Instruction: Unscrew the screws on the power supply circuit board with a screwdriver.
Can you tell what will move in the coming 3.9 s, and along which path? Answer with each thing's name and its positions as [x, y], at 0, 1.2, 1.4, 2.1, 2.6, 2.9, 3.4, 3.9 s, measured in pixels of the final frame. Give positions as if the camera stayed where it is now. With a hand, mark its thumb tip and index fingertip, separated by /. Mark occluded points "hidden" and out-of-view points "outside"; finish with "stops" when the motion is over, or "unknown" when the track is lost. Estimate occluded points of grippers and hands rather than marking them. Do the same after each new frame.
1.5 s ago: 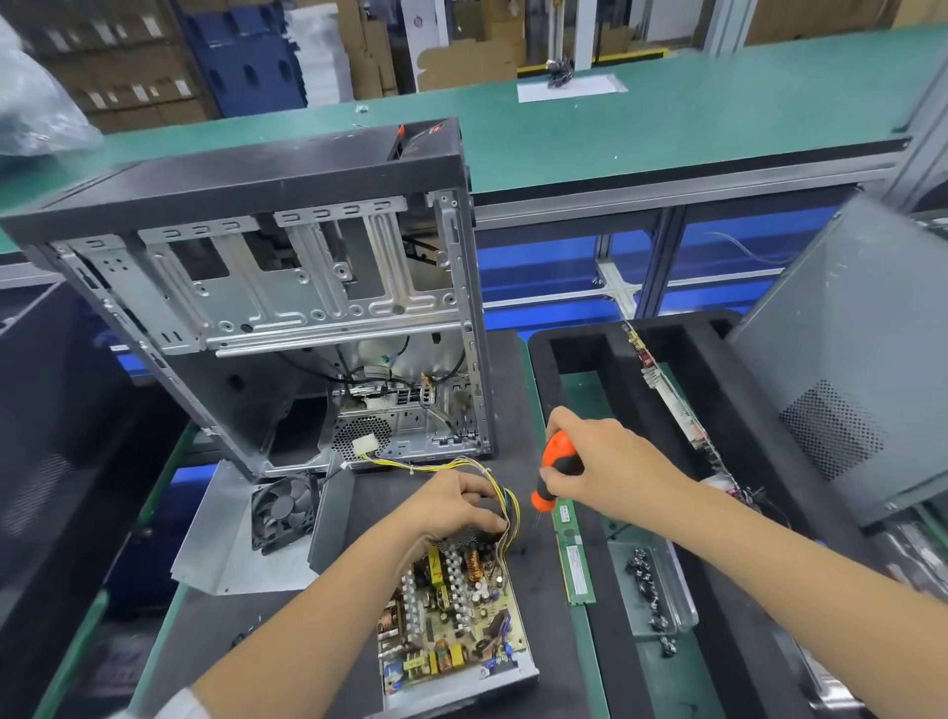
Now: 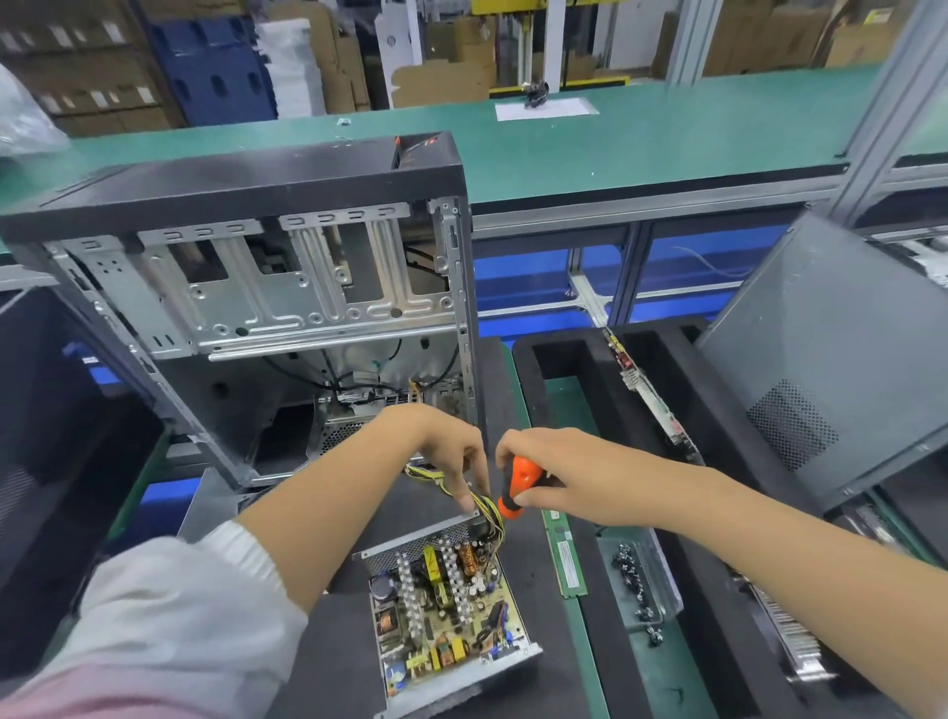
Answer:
orange and black screwdriver: [518, 486] [525, 476] [525, 473] [509, 479] [513, 459] [513, 463] [516, 468] [508, 470]
left hand: [474, 507]/[489, 493] [490, 523]/[463, 484] [491, 520]/[479, 487] [492, 512]/[428, 514] [467, 541]/[457, 522] [465, 549]/[460, 533] stops
right hand: [510, 497]/[507, 474] [513, 484]/[515, 460] [513, 481]/[514, 458] [489, 488]/[501, 467] [488, 450]/[518, 454] [489, 456]/[516, 460] [489, 466]/[511, 464] [480, 473]/[505, 467]

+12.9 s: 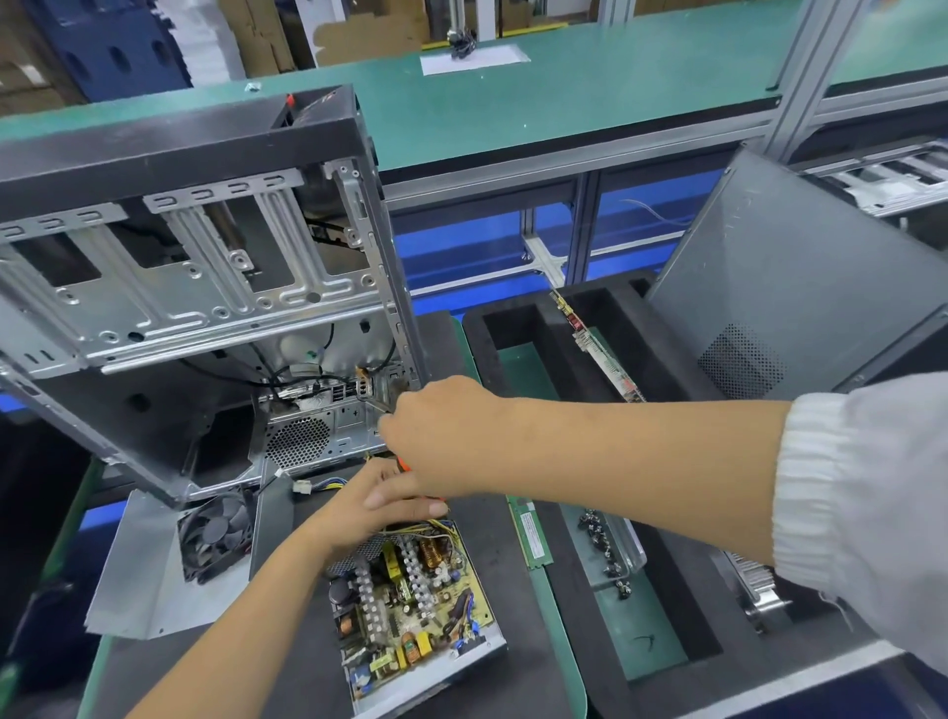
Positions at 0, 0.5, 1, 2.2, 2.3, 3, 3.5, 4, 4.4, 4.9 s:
orange and black screwdriver: hidden hidden [411, 463] [346, 368] [318, 378] [240, 533] [269, 562] [369, 534] [441, 522] [370, 508]
left hand: [447, 511]/[442, 498] [453, 508]/[450, 488] [451, 511]/[447, 485] [316, 431]/[353, 463] [312, 450]/[323, 472] [154, 676]/[185, 639] [196, 661]/[219, 630] [183, 606]/[199, 577] [386, 562]/[345, 606] [382, 584]/[361, 589]

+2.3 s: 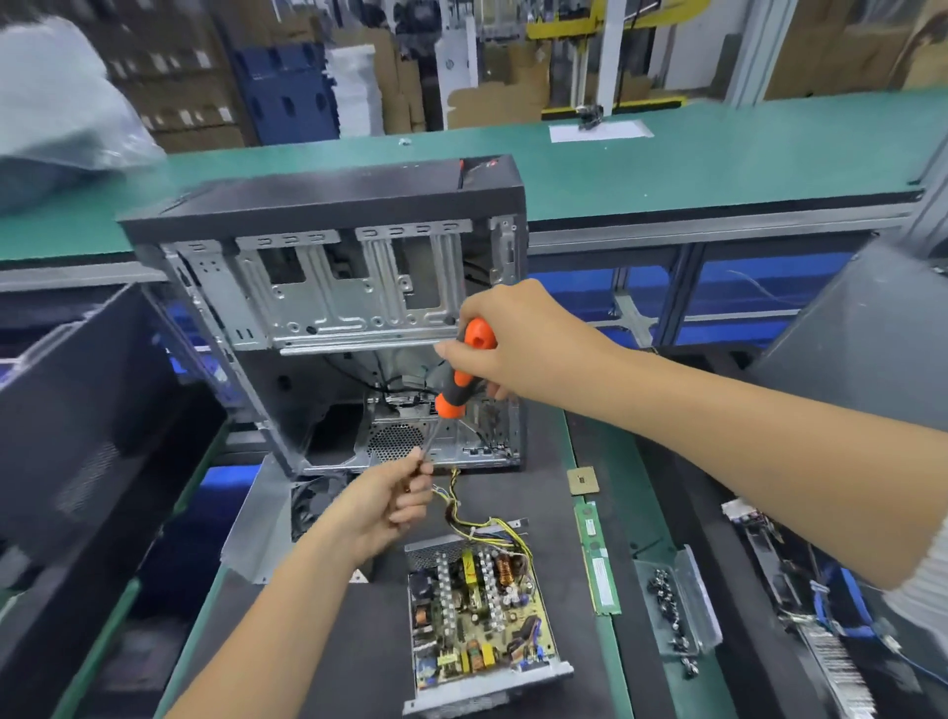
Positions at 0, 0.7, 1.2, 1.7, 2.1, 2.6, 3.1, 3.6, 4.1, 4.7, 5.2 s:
orange and black screwdriver: [459, 385] [369, 502] [383, 533] [463, 532] [521, 540] [459, 513] [459, 491] [449, 502] [467, 497] [575, 499] [545, 527]
left hand: [419, 450]/[428, 470] [253, 618]/[283, 592] [288, 614]/[312, 591] [295, 560]/[311, 538] [464, 567]/[421, 598] [455, 588]/[436, 587] [454, 585]/[437, 591] [456, 585]/[438, 600] [458, 585]/[439, 595] [465, 591]/[440, 593] [456, 587]/[439, 596]
right hand: [438, 338]/[472, 346] [368, 468]/[385, 473] [381, 534]/[386, 520] [422, 519]/[435, 534] [505, 549]/[527, 567] [426, 537]/[477, 519] [457, 512]/[473, 508] [458, 510]/[466, 499] [480, 509]/[489, 505] [570, 501]/[547, 475] [542, 541]/[550, 522]

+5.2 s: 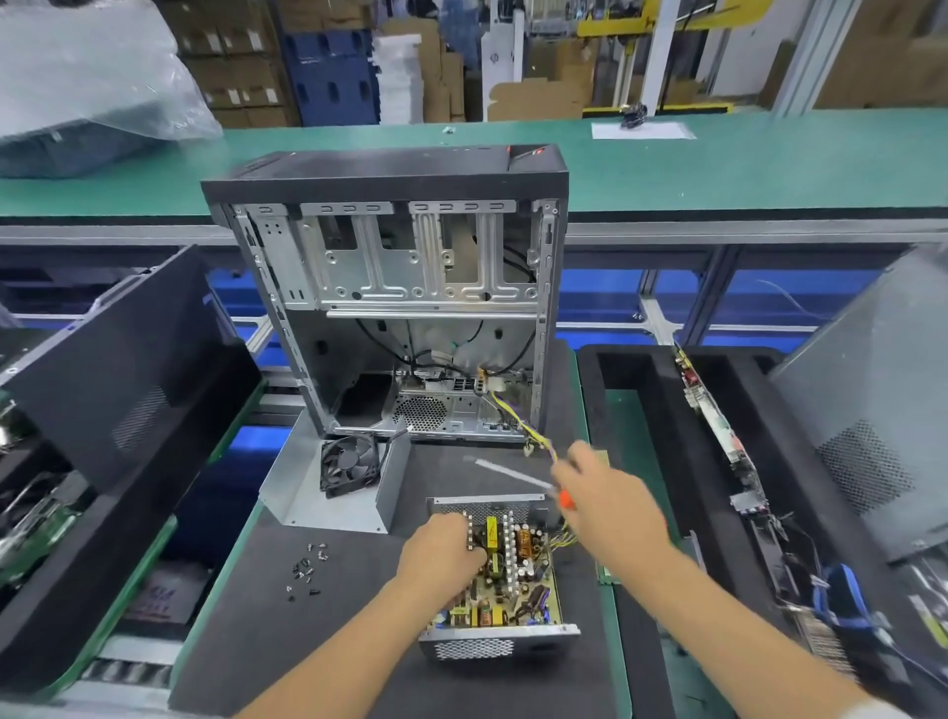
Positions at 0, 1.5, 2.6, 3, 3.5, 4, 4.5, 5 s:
orange and black screwdriver: [560, 495] [523, 523] [547, 491] [530, 487] [546, 469] [605, 423] [630, 402] [643, 391]
power supply circuit board with wires: [496, 575] [498, 558] [490, 519] [471, 506] [475, 481] [527, 446] [544, 404] [554, 405]
perforated metal power supply housing: [495, 615] [506, 600] [500, 580] [496, 574] [484, 549] [476, 505] [490, 505] [474, 498]
left hand: [472, 544]/[456, 548] [384, 485]/[415, 519] [386, 498]/[451, 505] [467, 544]/[465, 533] [452, 555]/[447, 520] [442, 535]/[429, 491] [432, 514]/[448, 522] [432, 500]/[442, 506]
right hand: [557, 508]/[566, 491] [516, 537]/[535, 548] [517, 508]/[526, 529] [506, 495]/[518, 512] [516, 476]/[534, 493] [561, 441]/[580, 460] [581, 402]/[587, 421] [593, 397]/[593, 412]

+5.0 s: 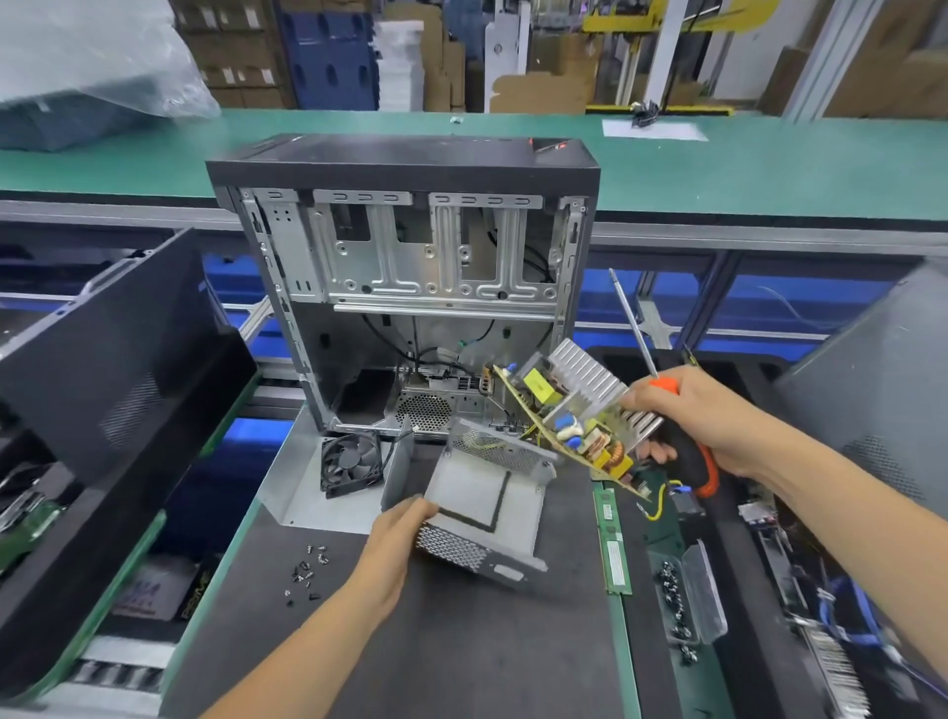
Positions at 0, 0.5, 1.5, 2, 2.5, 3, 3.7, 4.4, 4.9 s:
orange and black screwdriver: [668, 400] [655, 346] [582, 437] [552, 563] [506, 617] [597, 502] [516, 503] [489, 535] outside
power supply circuit board with wires: [578, 412] [549, 368] [517, 482] [503, 584] [466, 623] [472, 622] [474, 620] [473, 637] [473, 637]
perforated metal power supply housing: [486, 504] [510, 493] [494, 490] stops
left hand: [441, 505]/[451, 510] [470, 484]/[426, 482] [439, 381]/[469, 435] [473, 521]/[476, 533] [442, 570]/[420, 579] [443, 573]/[417, 573] [443, 572]/[416, 577] [382, 546]/[382, 572] outside
right hand: [615, 404]/[614, 420] [596, 354]/[609, 379] [556, 455]/[576, 474] [538, 567]/[566, 589] [492, 610]/[509, 635] [548, 473]/[581, 521] [516, 504]/[501, 453] [484, 551]/[487, 540] outside/[278, 717]

